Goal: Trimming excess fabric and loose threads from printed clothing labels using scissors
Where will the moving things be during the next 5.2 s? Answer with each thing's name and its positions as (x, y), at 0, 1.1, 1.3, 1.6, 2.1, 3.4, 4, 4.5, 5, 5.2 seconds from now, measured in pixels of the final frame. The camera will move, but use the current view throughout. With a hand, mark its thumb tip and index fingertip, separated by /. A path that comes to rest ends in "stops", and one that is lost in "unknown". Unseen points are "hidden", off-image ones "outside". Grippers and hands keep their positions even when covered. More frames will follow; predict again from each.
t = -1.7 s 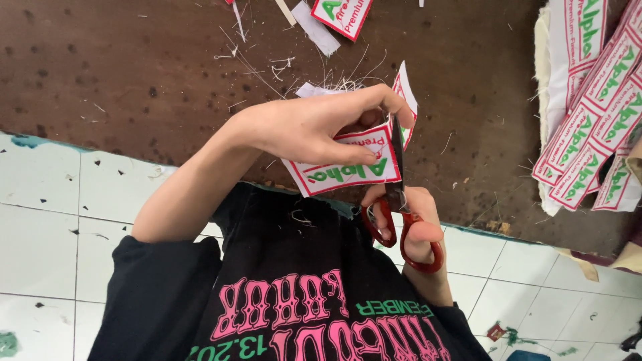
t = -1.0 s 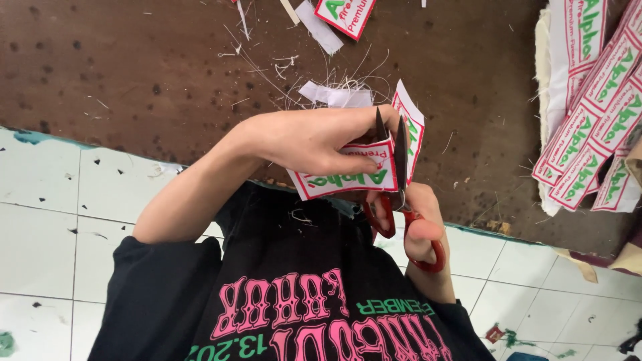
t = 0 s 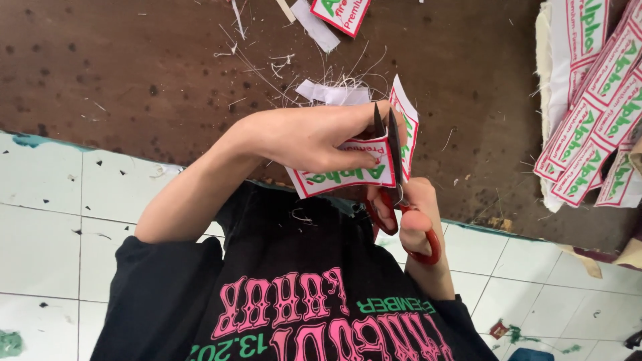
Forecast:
red-handled scissors: (397, 193) (468, 215) (461, 212) (412, 195) (434, 158) (399, 174) (392, 173) stops
Alpha clothing label: (341, 166) (424, 138) (392, 108) (375, 120) (375, 154) (327, 120) (323, 120) stops
Alpha clothing label with wide white margin: (405, 124) (494, 94) (485, 87) stops
left hand: (377, 161)/(398, 152) (447, 121)/(495, 106) (416, 88)/(440, 38) (376, 91)/(358, 87) (404, 183)/(405, 173) (385, 127)/(375, 131) (381, 120)/(361, 141) (379, 119)/(358, 139) (381, 124)/(360, 131) (383, 127)/(362, 129)
right hand: (425, 223)/(371, 206) (520, 272)/(424, 216) (510, 266)/(418, 206) (412, 219)/(378, 191) (399, 159)/(395, 177) (428, 222)/(361, 179) (416, 220)/(361, 184) (416, 214)/(362, 182) (427, 229)/(354, 186) (423, 225)/(358, 183)

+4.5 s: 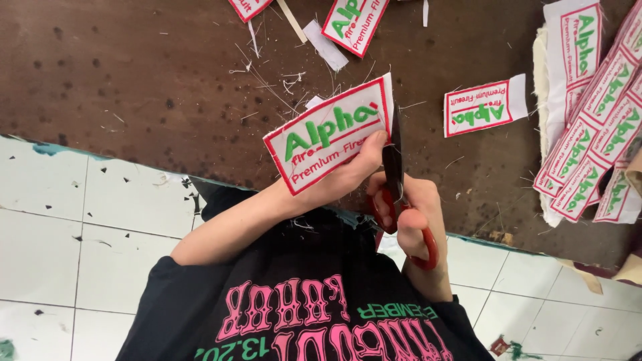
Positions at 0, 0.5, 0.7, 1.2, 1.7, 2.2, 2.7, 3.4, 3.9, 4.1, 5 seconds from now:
red-handled scissors: (396, 187) (395, 189) (396, 189) (395, 188) (396, 182) (394, 181) (391, 182) (399, 178) (431, 169) (429, 180) (406, 203)
Alpha clothing label: (331, 136) (332, 136) (332, 138) (333, 140) (339, 145) (336, 145) (333, 150) (341, 159) (364, 178) (362, 189) (344, 204)
left hand: (386, 135)/(366, 153) (388, 140)/(368, 146) (390, 143)/(370, 145) (394, 151)/(376, 143) (399, 162)/(384, 142) (404, 171)/(393, 139) (399, 182)/(394, 139) (402, 195)/(406, 138) (385, 210)/(407, 137) (298, 189)/(376, 151) (365, 163)/(372, 168)
right hand: (422, 227)/(368, 194) (433, 241)/(361, 198) (428, 237)/(364, 196) (429, 237)/(373, 210) (432, 241)/(378, 216) (412, 232)/(377, 213) (427, 232)/(373, 216) (442, 211)/(377, 207) (405, 174)/(396, 172) (399, 188)/(393, 192) (399, 249)/(384, 185)

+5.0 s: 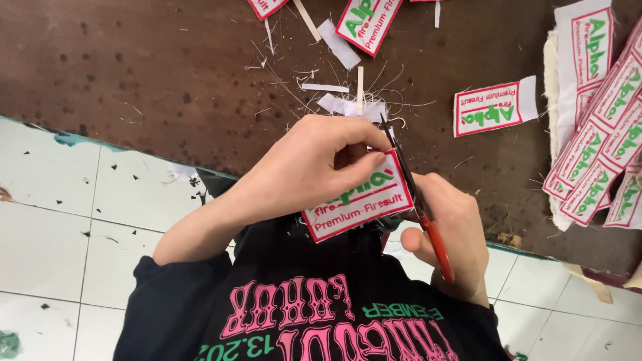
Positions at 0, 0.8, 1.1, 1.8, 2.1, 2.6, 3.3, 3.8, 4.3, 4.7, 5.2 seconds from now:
red-handled scissors: (417, 199) (431, 187) (422, 180) (416, 191) (414, 187) (415, 174) (402, 193) (400, 191) stops
Alpha clothing label: (357, 197) (402, 160) (390, 154) (374, 131) (377, 152) (397, 158) (349, 114) (352, 119) (350, 118) (350, 123) (350, 126)
left hand: (379, 156)/(385, 161) (377, 139)/(368, 133) (401, 147)/(407, 154) (387, 124)/(379, 146) (395, 149)/(398, 155) (401, 179)/(394, 171) (385, 145)/(381, 161) (383, 147)/(374, 159) (379, 143)/(372, 162) (378, 147)/(373, 159) (381, 150)/(375, 160)
right hand: (411, 241)/(394, 181) (395, 193)/(393, 213) (411, 194)/(390, 217) (413, 222)/(399, 210) (412, 201)/(379, 191) (392, 173)/(389, 193) (417, 231)/(378, 204) (413, 227)/(379, 203) (409, 218)/(378, 206) (412, 225)/(364, 198) (422, 222)/(381, 211)

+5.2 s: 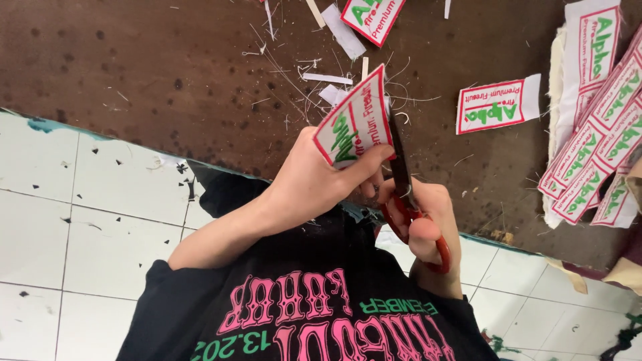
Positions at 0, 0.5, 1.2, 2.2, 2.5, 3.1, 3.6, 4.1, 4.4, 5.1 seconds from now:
red-handled scissors: (403, 191) (403, 190) (407, 184) (427, 175) (419, 182) (413, 194) (414, 196) (410, 192) (412, 191) (431, 197)
Alpha clothing label: (357, 123) (354, 124) (352, 122) (383, 148) (370, 160) (376, 164) (378, 165) (374, 166) (378, 177) (366, 123)
left hand: (389, 151)/(382, 160) (381, 141)/(383, 151) (377, 137)/(380, 141) (399, 169)/(419, 158) (390, 148)/(382, 145) (395, 142)/(379, 150) (398, 143)/(369, 154) (393, 143)/(364, 154) (398, 154)/(378, 162) (379, 94)/(366, 97)
right hand: (433, 230)/(383, 211) (423, 238)/(369, 196) (435, 226)/(375, 195) (400, 177)/(390, 172) (396, 186)/(382, 187) (419, 238)/(381, 209) (419, 246)/(382, 209) (414, 237)/(378, 200) (416, 240)/(381, 202) (473, 232)/(390, 194)

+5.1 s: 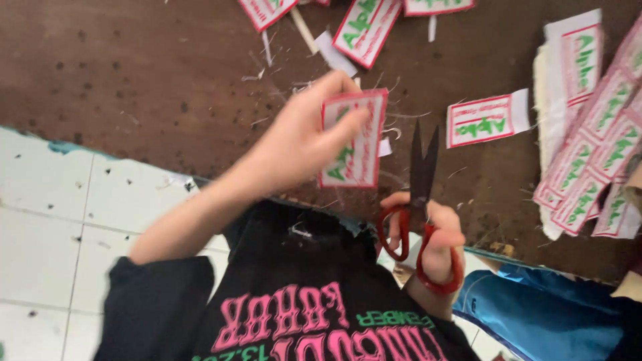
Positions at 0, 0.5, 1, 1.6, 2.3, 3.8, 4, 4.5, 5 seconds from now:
red-handled scissors: (419, 209) (419, 227) (454, 234) (437, 226) (431, 206) (412, 198) stops
Alpha clothing label with wide white margin: (488, 118) (488, 118) (488, 118) (450, 71) (367, 153) (337, 149) (337, 150) (337, 154) (340, 156)
left hand: (364, 113)/(352, 116) (384, 13)/(381, 28) (446, 137)/(450, 100) (450, 124)/(449, 105) (413, 175)/(419, 172) (424, 164)/(419, 165) (426, 167)/(420, 168) (432, 178)/(426, 174) (437, 191)/(434, 182)
right hand: (458, 240)/(383, 207) (453, 254)/(385, 224) (495, 263)/(414, 224) (479, 258)/(400, 217) (445, 242)/(392, 200) (446, 250)/(373, 204) (443, 245)/(375, 206) (441, 253)/(383, 219) (439, 254)/(384, 218)

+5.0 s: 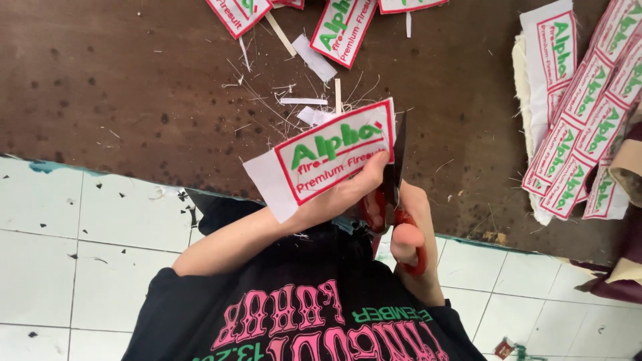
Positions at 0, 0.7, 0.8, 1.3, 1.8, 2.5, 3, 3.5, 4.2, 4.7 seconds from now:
red-handled scissors: (392, 193) (391, 191) (392, 190) (394, 191) (413, 178) (378, 202) (388, 189) (375, 196) (382, 197) (381, 193)
Alpha clothing label with wide white margin: (323, 158) (324, 163) (326, 162) (332, 172) (345, 176) (328, 156) (340, 142) (321, 135) stops
left hand: (419, 188)/(416, 179) (427, 203)/(426, 187) (429, 206)/(428, 188) (427, 223)/(428, 200) (391, 226)/(399, 201) (333, 149)/(340, 147) (340, 164)/(359, 134) (357, 141)/(357, 154) (366, 143)/(335, 167) (366, 142)/(343, 163)
right hand: (422, 252)/(370, 218) (422, 241)/(377, 219) (420, 236)/(379, 222) (415, 234)/(379, 219) (387, 183)/(380, 199) (396, 240)/(345, 211) (398, 203)/(361, 203) (413, 222)/(343, 223) (405, 242)/(354, 206) (400, 232)/(354, 202)

